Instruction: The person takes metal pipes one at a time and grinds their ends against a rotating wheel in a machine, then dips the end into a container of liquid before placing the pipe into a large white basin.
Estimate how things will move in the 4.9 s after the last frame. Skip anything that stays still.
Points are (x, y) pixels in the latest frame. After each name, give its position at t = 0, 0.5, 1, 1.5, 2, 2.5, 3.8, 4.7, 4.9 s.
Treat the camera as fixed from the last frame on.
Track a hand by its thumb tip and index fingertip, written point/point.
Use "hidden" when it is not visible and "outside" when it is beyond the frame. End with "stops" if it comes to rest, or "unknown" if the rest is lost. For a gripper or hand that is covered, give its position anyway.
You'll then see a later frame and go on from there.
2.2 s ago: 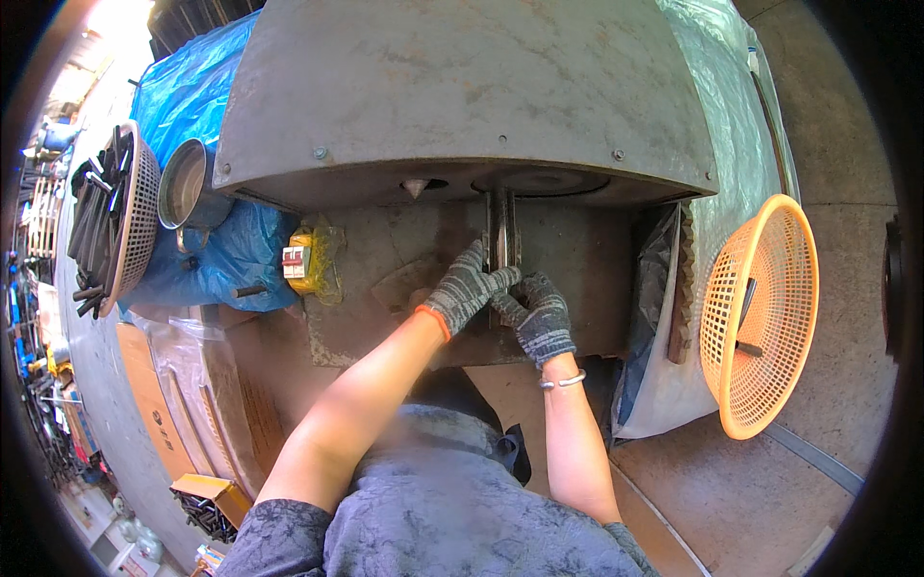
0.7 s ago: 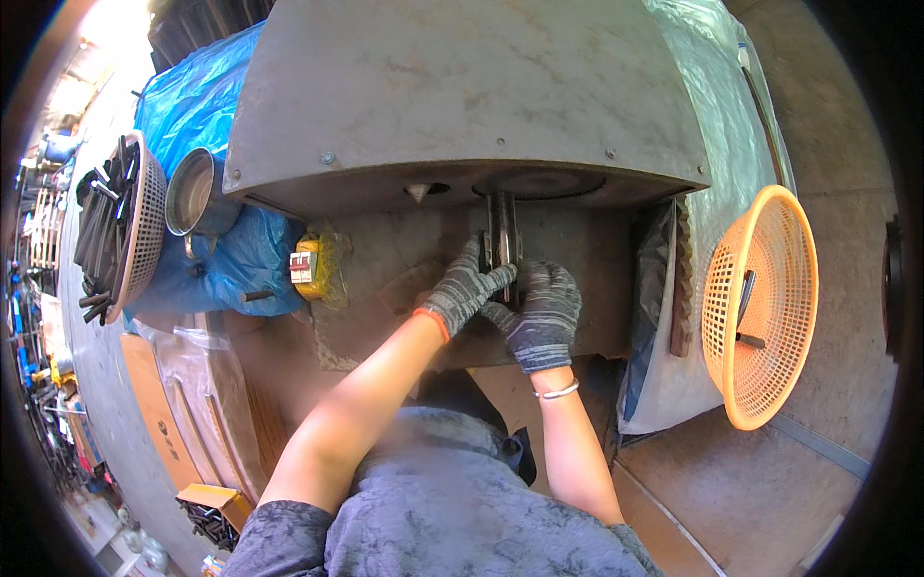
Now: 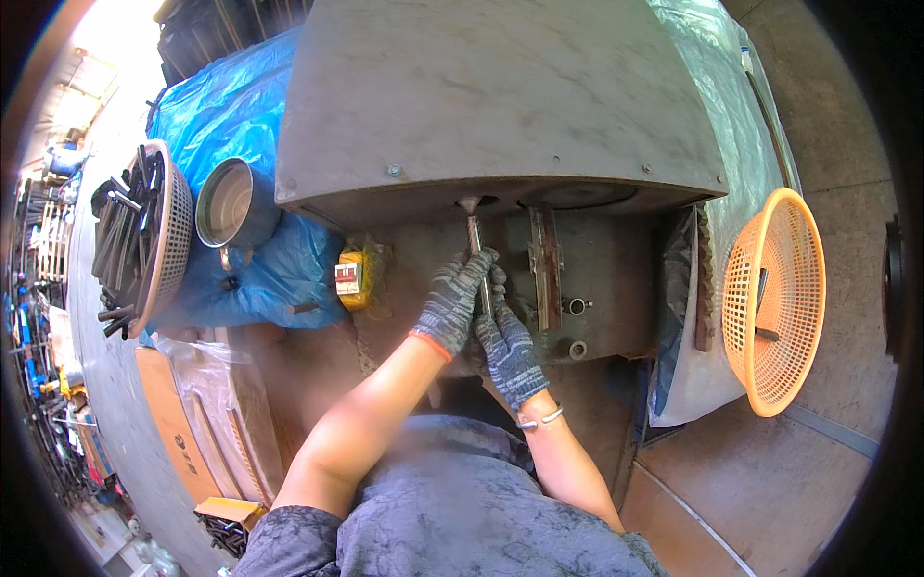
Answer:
short dark metal pipe: (481, 270) (477, 264) (550, 276) (575, 249) (577, 251) (556, 296) (226, 206) (556, 293) (548, 268)
left hand: (485, 254)/(496, 257) (483, 245)/(491, 251) (558, 269)/(564, 269) (582, 235)/(588, 240) (586, 233)/(589, 238) (547, 303)/(556, 279) (225, 205)/(211, 197) (550, 303)/(539, 282) (543, 274)/(530, 256)
right hand: (478, 321)/(487, 289) (470, 311)/(490, 274) (540, 328)/(546, 311) (570, 274)/(577, 257) (577, 267)/(574, 253) (592, 328)/(610, 302) (490, 379)/(497, 348) (549, 347)/(561, 329) (549, 314)/(561, 300)

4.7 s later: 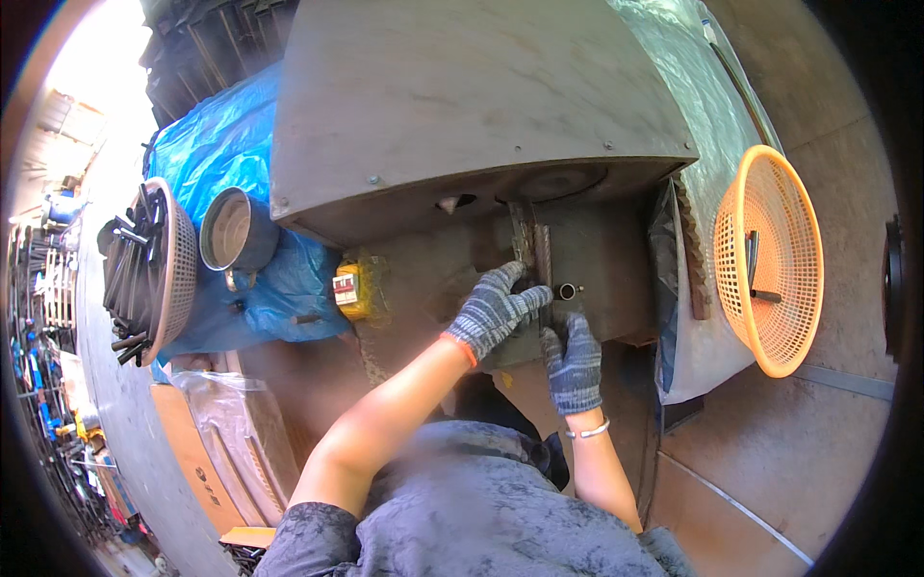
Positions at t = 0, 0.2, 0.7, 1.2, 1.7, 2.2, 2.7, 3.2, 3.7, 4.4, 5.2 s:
short dark metal pipe: (544, 280) (535, 259) (530, 254) stops
left hand: (539, 290)/(527, 272) (531, 265)/(517, 250) (540, 270)/(527, 248) (540, 276)/(531, 254) (539, 274)/(529, 255) (537, 273)/(528, 255) (536, 272)/(529, 256) (539, 271)/(531, 254) (541, 270)/(532, 253) (539, 271)/(527, 254) (545, 271)/(534, 253)
right hand: (544, 333)/(554, 314) (542, 303)/(552, 288) (535, 298)/(549, 279) (531, 300)/(546, 289) (528, 299)/(542, 292) stops

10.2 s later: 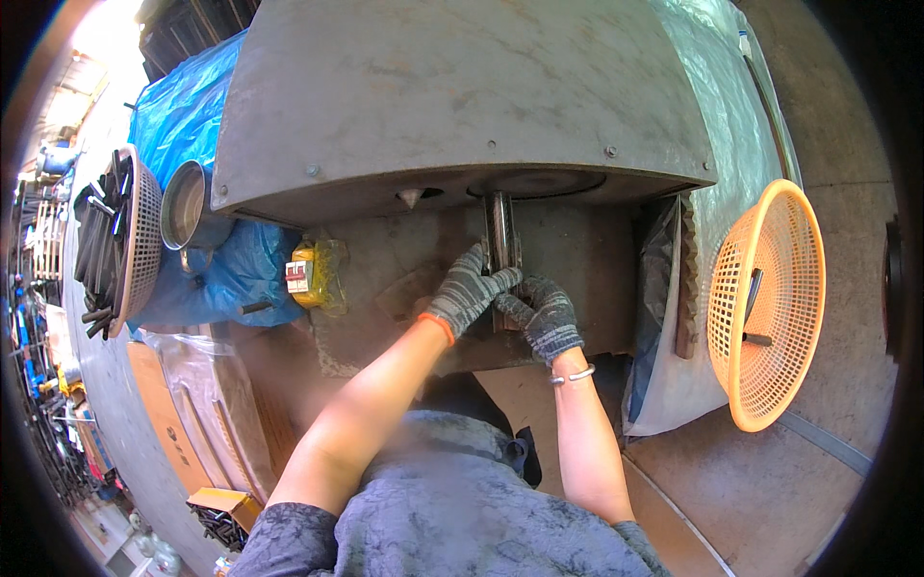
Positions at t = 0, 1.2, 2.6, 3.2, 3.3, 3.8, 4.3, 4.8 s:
short dark metal pipe: (500, 250) (497, 248) (501, 253) (439, 278) (366, 245) (174, 195) (191, 185) (518, 276)
left hand: (513, 272)/(506, 251) (517, 270)/(503, 251) (498, 282)/(484, 257) (427, 264)/(439, 246) (336, 258)/(360, 217) (289, 302)/(304, 275) (316, 297)/(330, 270) (496, 290)/(476, 256)
right hand: (498, 300)/(508, 296) (494, 299)/(507, 289) (502, 321)/(524, 292) (478, 321)/(489, 301) (413, 290)/(423, 263) (171, 186)/(168, 177) (224, 194)/(223, 171) (525, 318)/(541, 317)

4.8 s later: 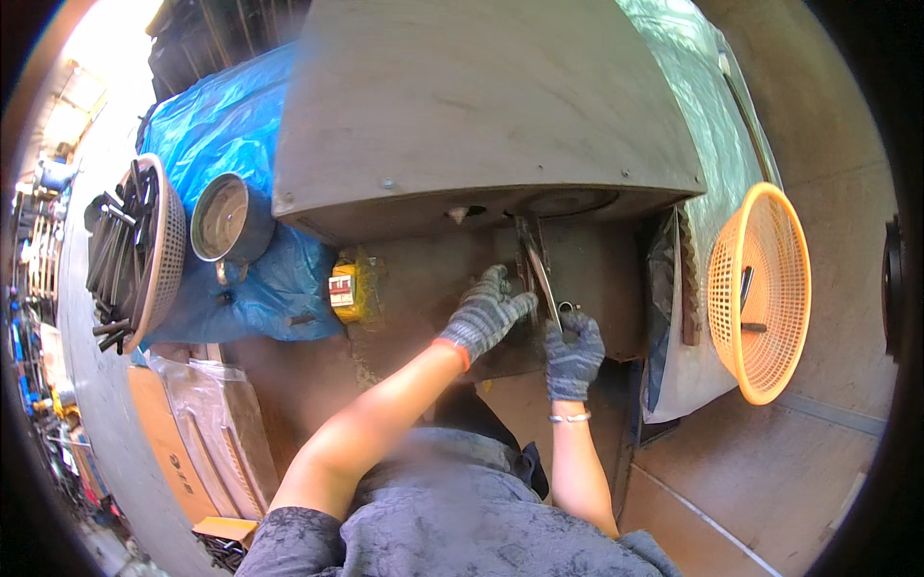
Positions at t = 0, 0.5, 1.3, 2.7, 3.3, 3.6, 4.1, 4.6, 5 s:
short dark metal pipe: (543, 286) (525, 270) (523, 263) stops
left hand: (525, 299)/(502, 271) (537, 286)/(523, 264) (539, 291)/(530, 267) (534, 282)/(531, 267) (529, 281)/(527, 266) (527, 282)/(523, 269) (537, 277)/(530, 263) stops
right hand: (551, 323)/(565, 321) (537, 317)/(552, 295) (528, 313)/(539, 307) (520, 313)/(533, 303) (517, 314)/(530, 304) (517, 312)/(532, 306) (523, 311)/(533, 305) stops

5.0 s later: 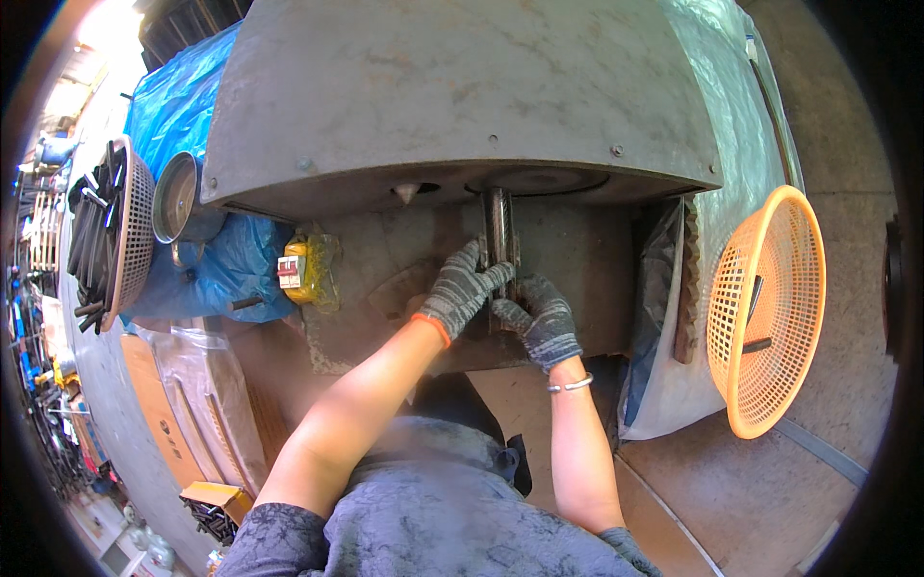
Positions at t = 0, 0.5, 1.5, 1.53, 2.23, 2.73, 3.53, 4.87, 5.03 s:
short dark metal pipe: (498, 245) (503, 246) (500, 248) (498, 245) (499, 246) (501, 246) (494, 266) (429, 249) (454, 273)
left hand: (514, 267)/(507, 248) (516, 267)/(511, 249) (510, 263)/(508, 246) (510, 262)/(508, 246) (515, 263)/(498, 243) (509, 263)/(507, 247) (506, 267)/(478, 245) (437, 243)/(448, 244) (446, 266)/(458, 256)
right hand: (498, 304)/(508, 293) (496, 305)/(508, 294) (493, 305)/(508, 295) (494, 304)/(507, 296) (500, 305)/(508, 292) (498, 304)/(508, 290) (496, 314)/(522, 292) (428, 307)/(436, 282) (454, 333)/(452, 327)

